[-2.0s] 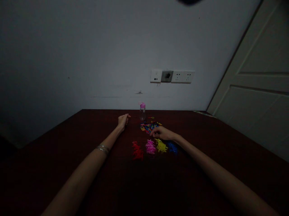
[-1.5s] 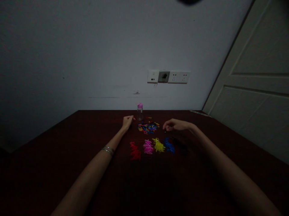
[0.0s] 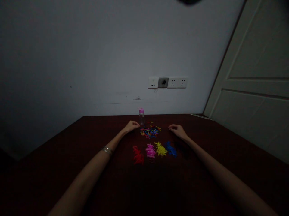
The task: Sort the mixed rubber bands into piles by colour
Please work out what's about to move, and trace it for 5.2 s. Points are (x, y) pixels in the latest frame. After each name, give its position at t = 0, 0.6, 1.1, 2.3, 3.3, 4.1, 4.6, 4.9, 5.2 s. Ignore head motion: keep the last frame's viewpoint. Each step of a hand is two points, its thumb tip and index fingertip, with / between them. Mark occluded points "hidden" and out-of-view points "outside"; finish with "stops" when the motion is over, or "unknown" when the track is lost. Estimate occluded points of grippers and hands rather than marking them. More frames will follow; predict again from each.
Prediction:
left hand: (140, 127)/(140, 127) (142, 135)/(142, 134) (141, 133)/(142, 133) (138, 126)/(138, 127) (138, 127)/(138, 128) (141, 129)/(142, 129) (147, 136)/(149, 137) stops
right hand: (171, 130)/(168, 129) (171, 130)/(168, 129) (171, 130)/(168, 129) (165, 132)/(163, 131) (162, 132)/(159, 132) (174, 135)/(169, 134) (176, 131)/(175, 131) stops

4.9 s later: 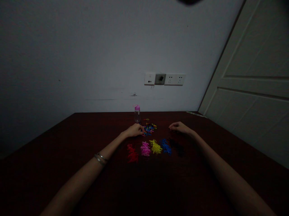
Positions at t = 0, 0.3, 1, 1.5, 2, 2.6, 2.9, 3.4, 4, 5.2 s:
red rubber band: (144, 133) (144, 134) (132, 140) (130, 142) (130, 142) hidden hidden hidden hidden hidden
red rubber band: hidden hidden hidden hidden hidden (152, 131) (152, 132) (150, 132) (132, 147) hidden
left hand: (143, 134)/(145, 135) (144, 133)/(145, 134) (130, 138)/(132, 139) (133, 122)/(132, 126) (130, 121)/(130, 125) (130, 121)/(131, 125) (130, 121)/(131, 125) (130, 121)/(131, 125) (131, 122)/(132, 126) (141, 135)/(142, 134)
right hand: (171, 129)/(169, 129) (171, 129)/(169, 129) (171, 129)/(169, 129) (170, 129)/(169, 129) (166, 128)/(164, 128) (154, 132)/(152, 131) (154, 132)/(153, 132) (151, 132)/(150, 132) (134, 150)/(131, 149) (170, 127)/(168, 126)

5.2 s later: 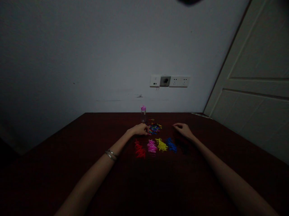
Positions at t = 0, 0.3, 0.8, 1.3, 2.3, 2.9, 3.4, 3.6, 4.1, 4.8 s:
pink rubber band: (150, 133) (150, 132) (151, 141) hidden hidden hidden hidden hidden hidden hidden
yellow rubber band: hidden hidden hidden hidden hidden hidden hidden (152, 134) (151, 132) (163, 140)
left hand: (147, 135)/(148, 134) (147, 133)/(148, 134) (150, 141)/(150, 141) unknown
right hand: (175, 127)/(173, 127) (174, 127)/(172, 127) (171, 127)/(168, 127) (161, 133)/(158, 132) (161, 132)/(157, 131) (163, 131)/(158, 130) (169, 132)/(166, 132) (170, 129)/(167, 130) stops

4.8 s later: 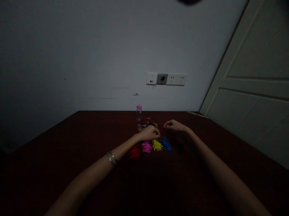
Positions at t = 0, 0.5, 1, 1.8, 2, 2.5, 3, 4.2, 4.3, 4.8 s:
yellow rubber band: hidden (157, 125) (157, 125) (157, 126) (156, 126) (155, 139) hidden hidden hidden hidden
yellow rubber band: hidden hidden hidden hidden hidden hidden (141, 130) (146, 132) (152, 137) hidden
left hand: (158, 136)/(159, 137) (151, 125)/(151, 127) (131, 118)/(132, 122) (131, 119)/(132, 123) (131, 119)/(132, 123) (131, 119)/(132, 124) (140, 130)/(139, 129) (145, 132)/(147, 133) (148, 136)/(150, 137) (141, 126)/(142, 124)
right hand: (166, 128)/(164, 128) (167, 128)/(165, 129) (161, 129)/(158, 126) (161, 128)/(157, 124) (160, 128)/(156, 124) (159, 137)/(155, 135) (168, 129)/(166, 129) stops

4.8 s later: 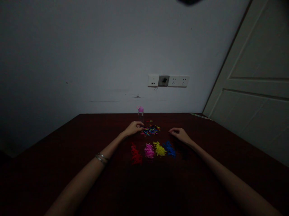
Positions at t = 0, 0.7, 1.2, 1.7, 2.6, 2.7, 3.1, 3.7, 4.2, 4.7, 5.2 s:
red rubber band: hidden hidden hidden hidden hidden hidden (144, 134) (143, 133) (138, 145) hidden hidden
left hand: (143, 129)/(144, 127) (135, 125)/(135, 125) (135, 125)/(135, 126) (135, 125)/(136, 126) (136, 126)/(137, 127) (138, 128)/(139, 129) (143, 135)/(145, 135) (141, 134)/(142, 135) (138, 144)/(139, 145) (140, 130)/(139, 133) (140, 130)/(138, 133)
right hand: (172, 133)/(169, 133) (163, 130)/(161, 128) (162, 130)/(160, 127) (162, 130)/(159, 128) (146, 139)/(141, 137) (153, 131)/(149, 129) (172, 125)/(169, 125) (170, 125)/(167, 125) (161, 129)/(159, 129) (150, 137)/(150, 136) (153, 134)/(153, 135)

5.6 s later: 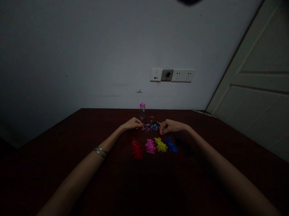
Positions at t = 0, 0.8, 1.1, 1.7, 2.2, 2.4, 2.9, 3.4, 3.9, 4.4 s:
blue rubber band: hidden (146, 131) (145, 131) (150, 131) (169, 139) hidden hidden hidden hidden hidden
left hand: (143, 126)/(143, 128) (146, 133)/(145, 131) (143, 131)/(144, 132) (149, 132)/(150, 133) (167, 138)/(169, 139) (160, 127)/(162, 127) (137, 116)/(139, 118) (138, 117)/(139, 120) stops
right hand: (163, 133)/(161, 135) (174, 124)/(173, 125) (174, 124)/(174, 125) (174, 124)/(174, 125) (175, 123)/(174, 124) (175, 123)/(174, 124) (175, 122)/(175, 124) (169, 125)/(169, 126) (162, 126)/(162, 126) (164, 129)/(163, 131)

